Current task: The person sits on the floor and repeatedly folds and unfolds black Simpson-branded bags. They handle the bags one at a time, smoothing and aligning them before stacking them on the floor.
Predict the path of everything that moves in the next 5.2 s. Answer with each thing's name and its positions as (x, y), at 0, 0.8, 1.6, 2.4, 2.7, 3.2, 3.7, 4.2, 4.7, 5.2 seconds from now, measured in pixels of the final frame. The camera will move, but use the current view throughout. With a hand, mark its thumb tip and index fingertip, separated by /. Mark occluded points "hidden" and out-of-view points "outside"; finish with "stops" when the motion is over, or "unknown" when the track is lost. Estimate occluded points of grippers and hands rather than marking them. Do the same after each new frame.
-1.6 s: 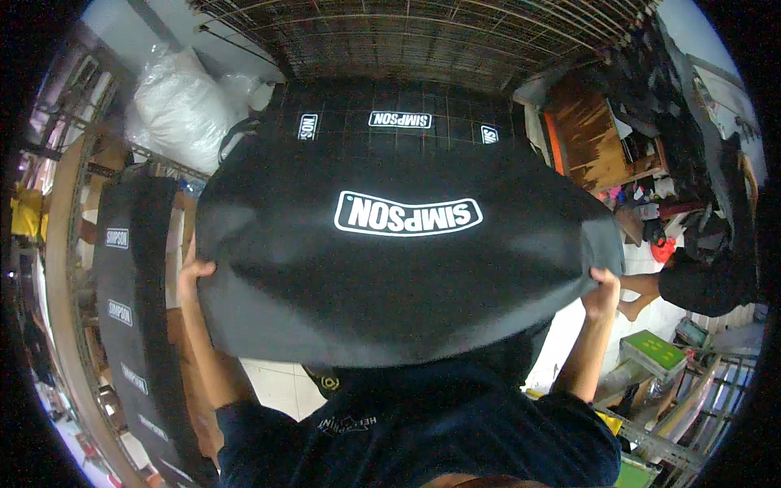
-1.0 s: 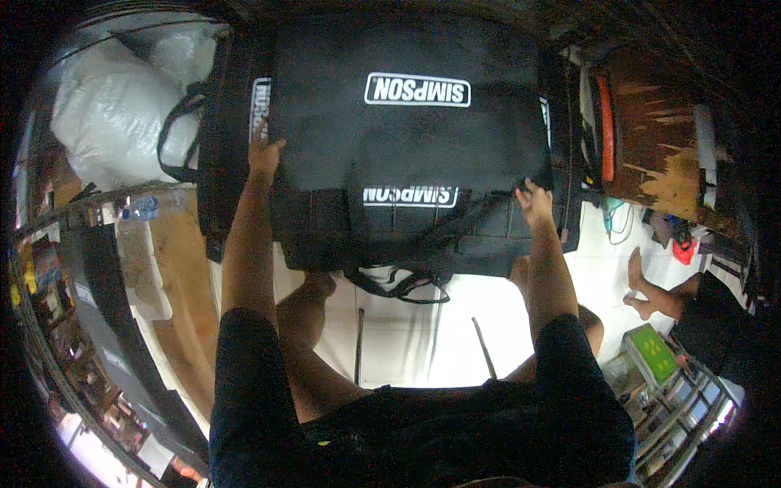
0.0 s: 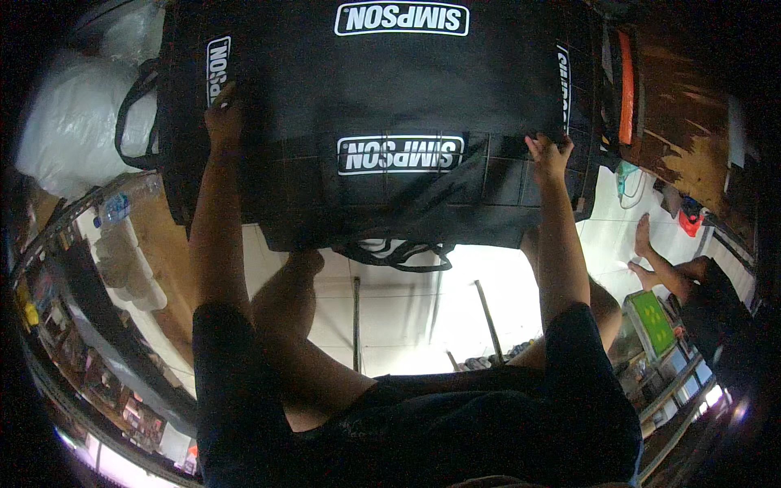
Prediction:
left hand: (238, 100)/(233, 83) (287, 121)/(275, 101) (333, 226)/(351, 196) (326, 221)/(344, 201) (312, 205)/(333, 194) (315, 210)/(332, 193) (318, 207)/(335, 197) (315, 207)/(333, 197) (321, 210)/(336, 200) (330, 220)/(340, 201)
right hand: (542, 137)/(559, 132) (502, 155)/(517, 132) (446, 225)/(439, 213) (427, 230)/(436, 218) (425, 239)/(428, 221) (431, 232)/(436, 211) (442, 231)/(448, 214) (452, 228)/(459, 213) (467, 223)/(477, 208) (465, 229)/(474, 205)

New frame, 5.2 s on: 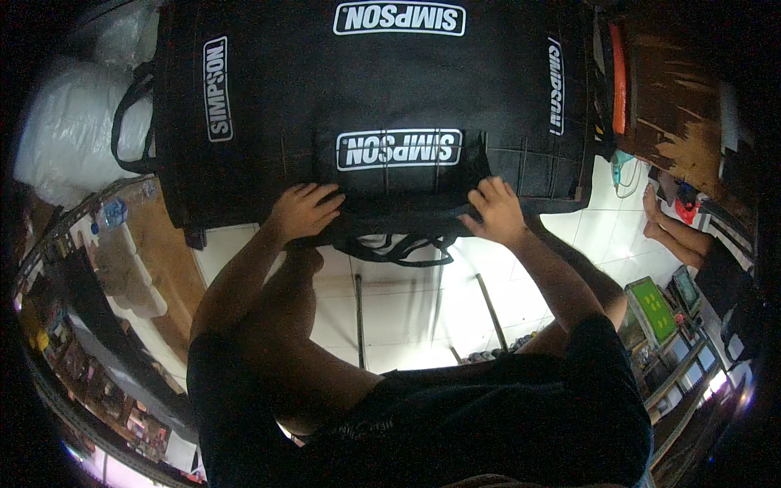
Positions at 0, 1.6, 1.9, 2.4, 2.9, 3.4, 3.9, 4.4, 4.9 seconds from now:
black Simpson bag: (399, 37) (402, 35) (401, 35) (400, 36) (410, 11) stops
left hand: (330, 217)/(340, 199) (256, 129)/(241, 123) (253, 126)/(234, 120) (251, 125)/(232, 120) (252, 158)/(230, 134) (433, 416)/(427, 371) (438, 341)/(427, 310) (432, 317)/(418, 289) (428, 316)/(417, 287)
right hand: (465, 221)/(472, 197) (543, 130)/(555, 129) (542, 128)/(556, 126) (541, 129)/(555, 126) (562, 157)/(581, 153) (541, 310)/(547, 281) (654, 345)/(652, 323) (625, 347)/(601, 309) (575, 290)/(560, 266)

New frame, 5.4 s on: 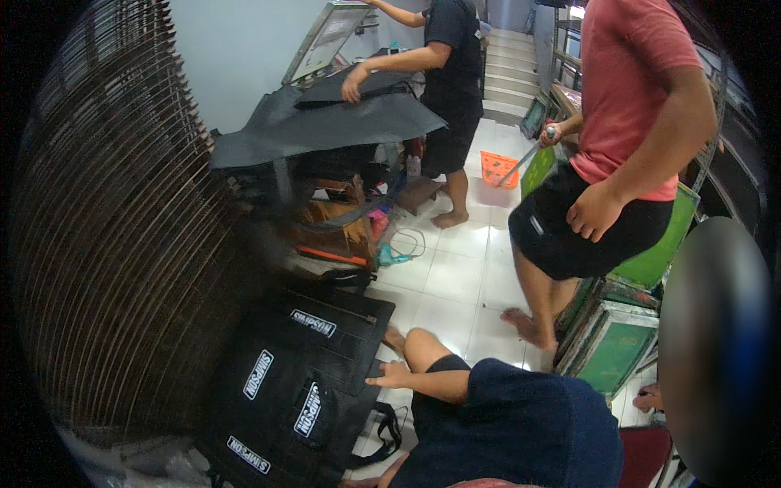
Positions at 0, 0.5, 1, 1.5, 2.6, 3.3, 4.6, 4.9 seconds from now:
black Simpson bag: (360, 87) (360, 87) (303, 151) (299, 188) (318, 411) (331, 408) stops
left hand: (416, 447)/(407, 440) (397, 446)/(387, 443) (249, 268)/(287, 255) (215, 259)/(201, 243) outside (324, 487)/outside stops
right hand: (365, 383)/(382, 374) (389, 257)/(386, 250) (390, 119)/(352, 130) (411, 242)/(385, 251) (363, 337)/(346, 322) (374, 340)/(364, 329) (380, 334)/(372, 325) (381, 336)/(374, 328)

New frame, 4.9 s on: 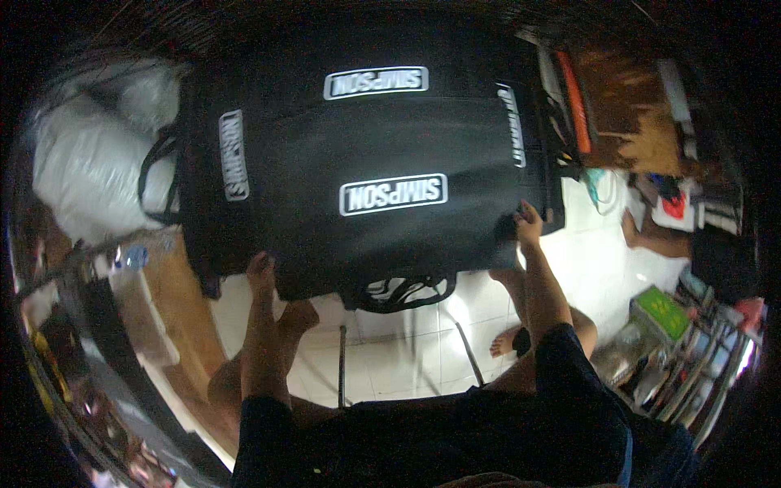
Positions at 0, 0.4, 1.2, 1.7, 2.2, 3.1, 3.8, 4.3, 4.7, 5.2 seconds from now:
left hand: (269, 259)/(263, 252) (266, 263)/(259, 255) (265, 262)/(260, 255) (265, 261)/(259, 256) (261, 261)/(242, 260) (405, 384)/(388, 362) (396, 372)/(388, 354) (384, 369)/(375, 350) (384, 370)/(376, 351) (400, 370)/(388, 348)
right hand: (516, 215)/(522, 200) (510, 215)/(515, 200) (512, 212)/(515, 197) (511, 210)/(516, 196) (523, 222)/(532, 212) (568, 279)/(560, 256) (538, 282)/(541, 269) (512, 308)/(522, 279) (521, 308)/(526, 276) (527, 354)/(532, 302)

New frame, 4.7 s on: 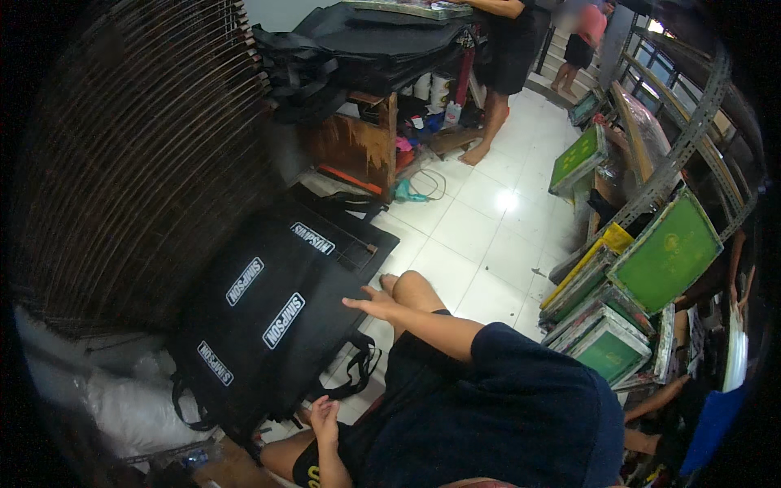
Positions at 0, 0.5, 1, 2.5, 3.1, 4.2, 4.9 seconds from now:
black Simpson bag: hidden hidden hidden outside outside (650, 171) (449, 260)
left hand: (337, 403)/(328, 397) (344, 395)/(334, 391) (355, 380)/(339, 377) (333, 402)/(325, 397) (329, 398)/(322, 396) (473, 200)/(404, 138) (347, 174)/(346, 139)
right hand: (347, 302)/(365, 288) (351, 314)/(359, 294) (355, 312)/(353, 290) (361, 219)/(360, 218) (457, 28)/(393, 34) outside (496, 30)/(468, 8)

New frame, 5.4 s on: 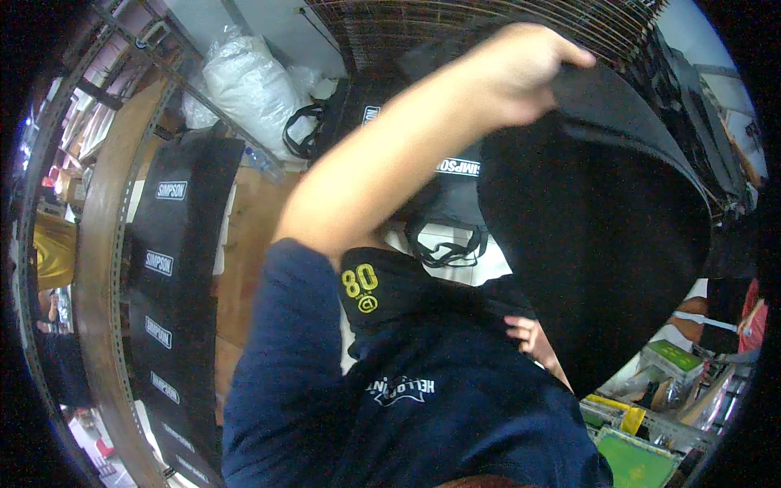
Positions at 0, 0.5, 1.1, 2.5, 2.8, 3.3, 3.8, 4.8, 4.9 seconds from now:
black Simpson bag: (592, 207) (363, 185) (343, 82) (367, 150) (368, 148) (364, 148) (374, 145) (379, 140) (379, 140)
left hand: (592, 66)/(601, 67) (237, 119)/(251, 104) (233, 66)/(239, 66) (300, 175)/(292, 164) (303, 172)/(301, 161) (304, 169)/(299, 161) (310, 194)/(294, 194) (307, 187)/(295, 188) (306, 188)/(294, 186)
right hand: (519, 335)/(506, 319) (500, 217)/(496, 175) (433, 50)/(432, 35) (410, 179)/(414, 163) (413, 182)/(416, 169) (411, 183)/(414, 169) (421, 185)/(427, 167) stops

